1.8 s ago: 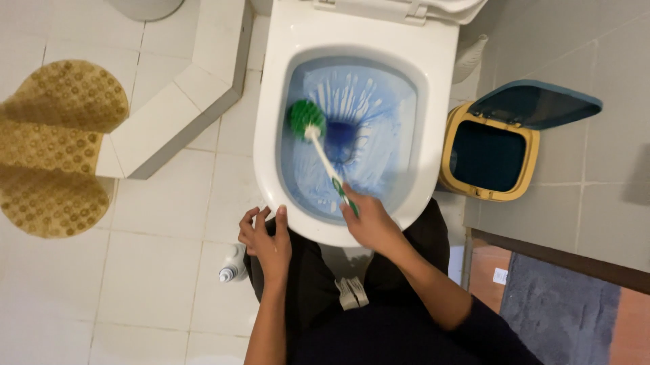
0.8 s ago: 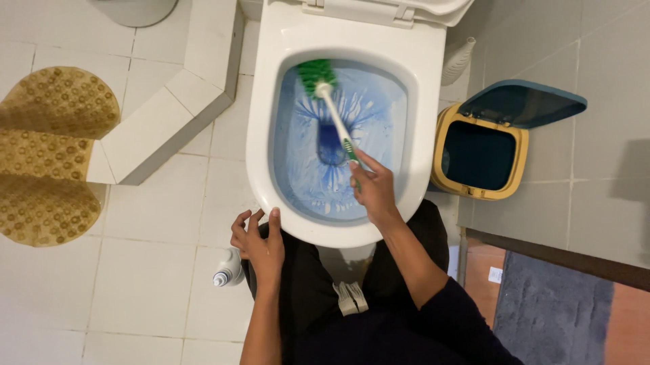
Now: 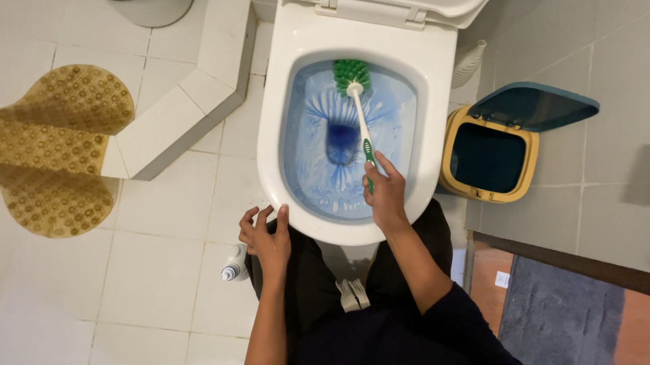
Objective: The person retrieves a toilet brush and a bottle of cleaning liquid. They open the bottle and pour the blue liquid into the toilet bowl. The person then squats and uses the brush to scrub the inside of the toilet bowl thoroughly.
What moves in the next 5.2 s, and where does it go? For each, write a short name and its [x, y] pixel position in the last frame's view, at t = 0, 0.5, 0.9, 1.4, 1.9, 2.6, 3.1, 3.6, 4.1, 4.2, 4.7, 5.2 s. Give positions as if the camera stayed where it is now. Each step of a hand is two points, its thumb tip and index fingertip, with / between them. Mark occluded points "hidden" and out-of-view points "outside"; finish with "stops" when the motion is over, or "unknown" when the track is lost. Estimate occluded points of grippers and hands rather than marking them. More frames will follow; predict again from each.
green and white toilet brush: [362, 122] [351, 111] [353, 130] [353, 128] [357, 111] [360, 128] [355, 134] [370, 158] [394, 158] [389, 155] [364, 146] [346, 131]
left hand: [285, 207]/[276, 211] [285, 205]/[276, 209] [285, 206]/[277, 210] [251, 304]/[249, 297] [327, 344]/[321, 341] [291, 268]/[278, 258] [294, 270]/[266, 253] [291, 270]/[264, 254] [292, 267]/[265, 252] [291, 267]/[263, 252] [332, 160]/[320, 147] [347, 147]/[346, 148]
right hand: [367, 165]/[374, 154] [362, 149]/[361, 144] [373, 142]/[385, 141] [367, 136]/[386, 139] [364, 119]/[389, 128] [370, 128]/[384, 125] [361, 136]/[375, 128] [375, 160]/[386, 143] [387, 149]/[407, 143] [381, 137]/[401, 139] [353, 117]/[363, 119] [342, 67]/[357, 51]

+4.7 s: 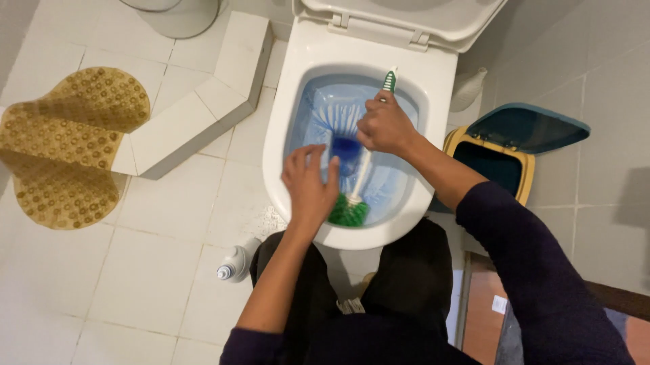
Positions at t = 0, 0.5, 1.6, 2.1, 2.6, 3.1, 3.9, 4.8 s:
green and white toilet brush: [367, 157] [350, 141] [332, 163] [342, 147] [333, 162] [342, 164] [400, 134] [388, 184]
left hand: [335, 165]/[325, 152] [351, 157]/[350, 159] [269, 193]/[259, 189] [268, 193]/[265, 188] stops
right hand: [358, 130]/[367, 132] [350, 81]/[365, 67] [278, 111]/[289, 108] [287, 103]/[305, 105] [277, 121]/[289, 126] [278, 169]/[282, 168] [431, 149]/[427, 140] [427, 202]/[426, 198]

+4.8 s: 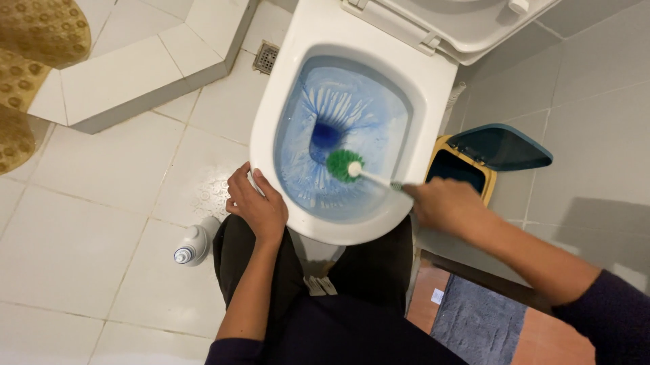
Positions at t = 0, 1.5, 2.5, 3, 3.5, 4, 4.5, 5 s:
green and white toilet brush: [381, 180] [370, 144] [342, 154] [343, 167] [341, 168] [335, 157] [339, 147] [328, 154]
right hand: [419, 204]/[415, 199] [372, 180]/[379, 171] [342, 181]/[344, 174] [356, 193]/[350, 182] [361, 188]/[359, 188] [345, 186]/[346, 181] [345, 161]/[343, 161] [329, 170]/[331, 166]

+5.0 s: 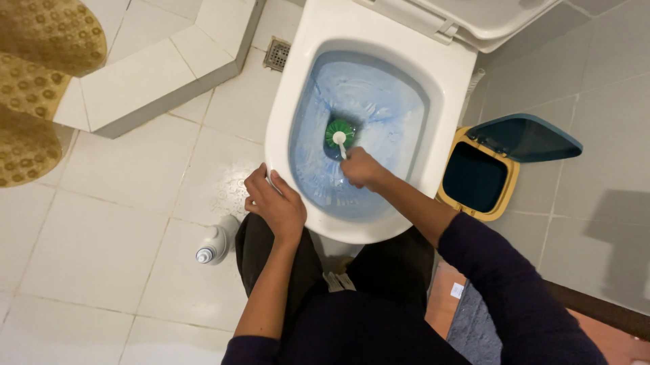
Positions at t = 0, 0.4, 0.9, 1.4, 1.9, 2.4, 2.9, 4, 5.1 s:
green and white toilet brush: [343, 151] [362, 157] [368, 127] [362, 128] [357, 131] [366, 135] [370, 188] [361, 201] [358, 155]
right hand: [345, 167]/[347, 163] [381, 174]/[373, 168] [385, 140]/[388, 140] [386, 139]/[386, 141] [379, 141]/[379, 142] [390, 145]/[389, 147] [397, 212]/[394, 202] [404, 232]/[390, 209] [380, 195]/[371, 171]

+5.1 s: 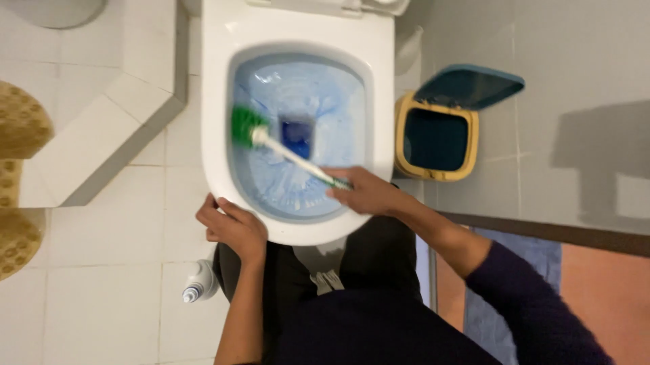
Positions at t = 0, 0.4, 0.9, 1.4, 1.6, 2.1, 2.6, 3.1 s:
green and white toilet brush: [295, 158] [286, 168] [342, 128] [297, 116] [344, 123] [279, 168] [357, 90] [353, 119]
right hand: [327, 190]/[314, 169] [312, 208]/[300, 181] [344, 155]/[350, 142] [313, 153]/[317, 135] [350, 151]/[353, 137] [302, 198]/[293, 182] [390, 120]/[383, 111] [381, 144]/[385, 144]

